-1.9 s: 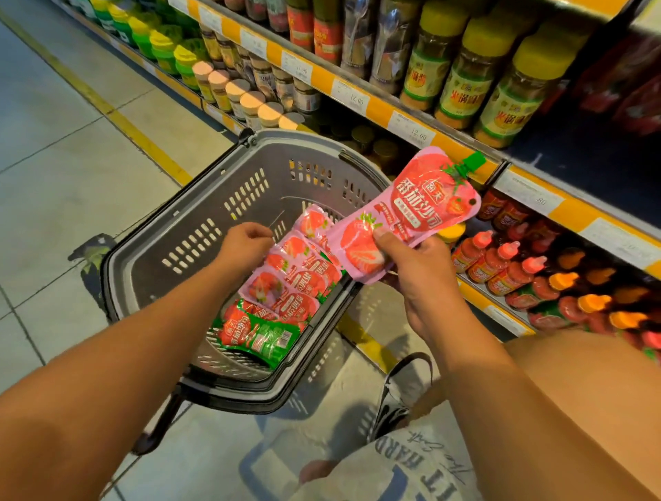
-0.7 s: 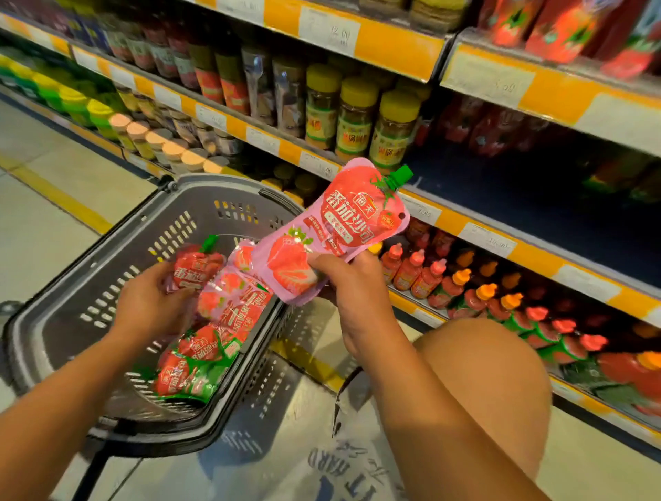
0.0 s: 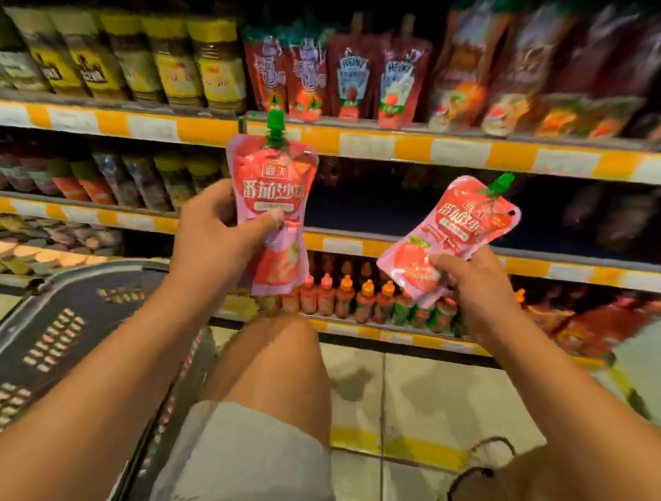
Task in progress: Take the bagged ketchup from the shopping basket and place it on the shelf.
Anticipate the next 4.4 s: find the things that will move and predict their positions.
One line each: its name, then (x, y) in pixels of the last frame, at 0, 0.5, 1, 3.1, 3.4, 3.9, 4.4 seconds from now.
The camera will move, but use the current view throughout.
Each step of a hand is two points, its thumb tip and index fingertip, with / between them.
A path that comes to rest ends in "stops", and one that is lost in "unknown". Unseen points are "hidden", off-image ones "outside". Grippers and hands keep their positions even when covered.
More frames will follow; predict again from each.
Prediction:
pink ketchup pouch: (449, 238) (482, 244) (508, 226) (517, 180) (514, 181) (460, 174) (460, 174)
pink ketchup pouch: (273, 212) (422, 244) (432, 227) (433, 218) (435, 216) (440, 212) (510, 205)
left hand: (278, 217)/(273, 201) (424, 239)/(412, 231) (434, 227)/(428, 221) (445, 222)/(436, 220) (444, 220)/(435, 216) (450, 214)/(439, 209) (423, 246)/(413, 233)
right hand: (430, 259)/(430, 245) (477, 246)/(477, 244) (508, 229)/(507, 229) (510, 187)/(513, 188) (511, 199)/(517, 193) (436, 247)/(436, 226) (498, 225)/(503, 220)

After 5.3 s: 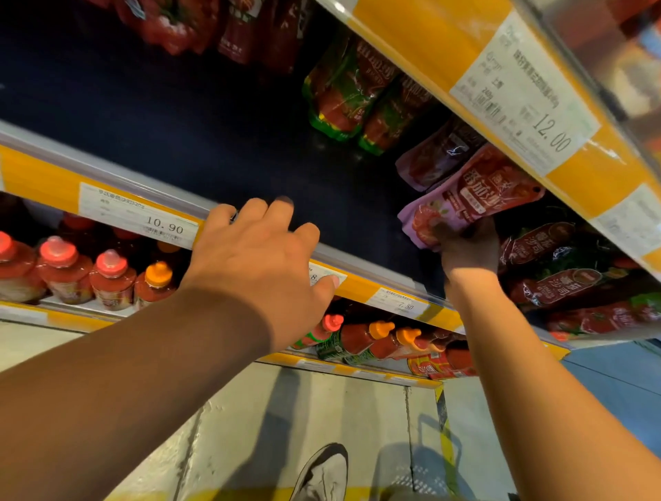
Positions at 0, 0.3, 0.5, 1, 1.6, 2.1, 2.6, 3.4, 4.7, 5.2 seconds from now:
pink ketchup pouch: (470, 196) (465, 176) (463, 169) (458, 180) (443, 187) stops
left hand: (344, 265)/(316, 226) (344, 268)/(317, 228) (344, 267)/(319, 224) (350, 266)/(321, 225) (335, 287)/(308, 257) unknown
right hand: (426, 220)/(453, 204) (418, 192)/(456, 182) (417, 178)/(457, 175) (426, 214)/(444, 207) (361, 341)/(377, 290) unknown

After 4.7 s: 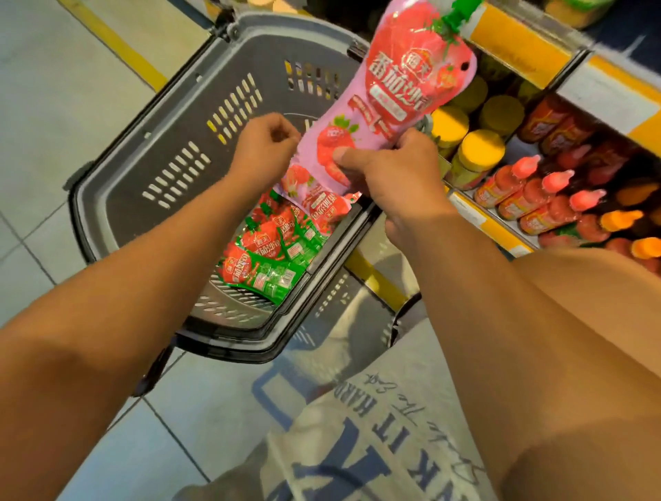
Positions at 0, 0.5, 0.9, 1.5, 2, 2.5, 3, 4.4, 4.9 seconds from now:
pink ketchup pouch: (390, 98) (413, 89) (415, 90) outside hidden outside outside outside outside
pink ketchup pouch: (313, 196) (308, 197) (285, 185) (320, 81) hidden outside outside outside outside
left hand: (294, 144)/(299, 146) (322, 198)/(329, 166) (291, 212)/(300, 199) (318, 85)/(309, 66) outside outside outside outside outside
right hand: (331, 163)/(349, 142) (352, 152)/(375, 133) (354, 158)/(373, 138) (513, 165)/(562, 136) outside outside outside outside outside

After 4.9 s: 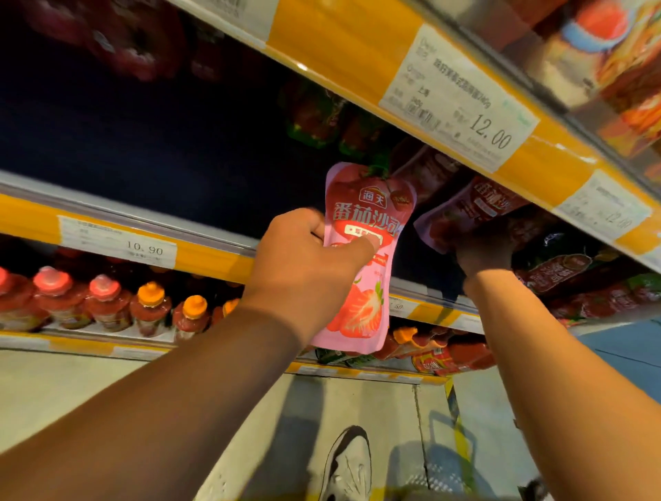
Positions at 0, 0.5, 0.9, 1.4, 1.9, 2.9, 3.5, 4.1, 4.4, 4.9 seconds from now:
pink ketchup pouch: (473, 212) (469, 203) (419, 175) (419, 175) (419, 175) (419, 175) (419, 175) hidden hidden hidden
pink ketchup pouch: (362, 256) (366, 252) (366, 242) (400, 227) (463, 221) (453, 194) (454, 212) hidden hidden hidden
left hand: (372, 236)/(346, 249) (378, 231)/(358, 239) (379, 230)/(351, 236) (372, 247)/(347, 214) (341, 279)/(316, 246) (338, 285)/(314, 243) (349, 314)/(317, 260) unknown
right hand: (436, 231)/(459, 224) (435, 209)/(456, 208) (393, 293)/(393, 250) (378, 252)/(389, 236) (426, 235)/(463, 217) (447, 219)/(467, 204) (398, 291)/(411, 256) unknown

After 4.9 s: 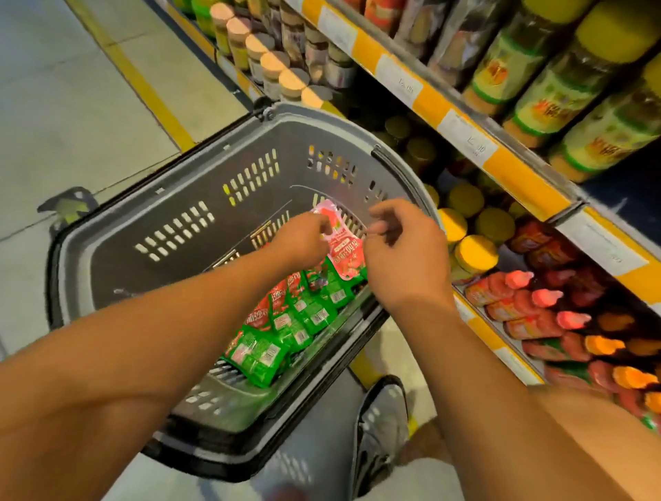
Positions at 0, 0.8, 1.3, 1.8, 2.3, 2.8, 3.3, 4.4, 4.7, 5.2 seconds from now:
pink ketchup pouch: (341, 243) (316, 234) (299, 193) (348, 191) (362, 174) (406, 181) (501, 185) outside outside outside
green and red ketchup pouch: (251, 353) (251, 353) (251, 353) (251, 353) (251, 352) (242, 341) (270, 264) outside outside outside
left hand: (324, 243)/(328, 236) (324, 253)/(337, 239) (311, 199)/(292, 167) (291, 240)/(289, 252) (238, 338)/(246, 320) (270, 323)/(246, 328) (264, 264)/(283, 234) outside outside outside
right hand: (379, 230)/(368, 214) (410, 221)/(400, 211) (316, 246)/(334, 210) (359, 241)/(367, 232) (369, 219)/(375, 217) (403, 228)/(413, 221) (476, 240)/(491, 233) outside outside outside

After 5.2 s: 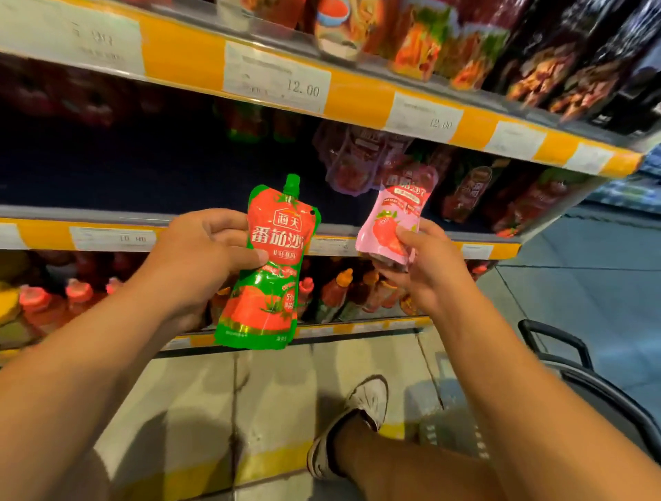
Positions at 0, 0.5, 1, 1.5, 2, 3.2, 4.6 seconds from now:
pink ketchup pouch: (398, 212) (399, 181) (392, 176) (397, 173) (394, 171) (386, 152) (386, 152)
green and red ketchup pouch: (266, 269) (274, 246) (267, 250) (260, 251) (254, 245) (290, 167) (292, 121)
left hand: (265, 262)/(267, 236) (272, 245)/(272, 219) (269, 249)/(266, 223) (260, 254)/(259, 226) (256, 247)/(254, 220) (206, 260)/(195, 212) (209, 217)/(196, 213)
right hand: (394, 235)/(396, 224) (398, 204)/(410, 186) (389, 194)/(406, 174) (404, 198)/(407, 177) (421, 180)/(416, 169) (284, 179)/(292, 175) (284, 138)/(307, 132)

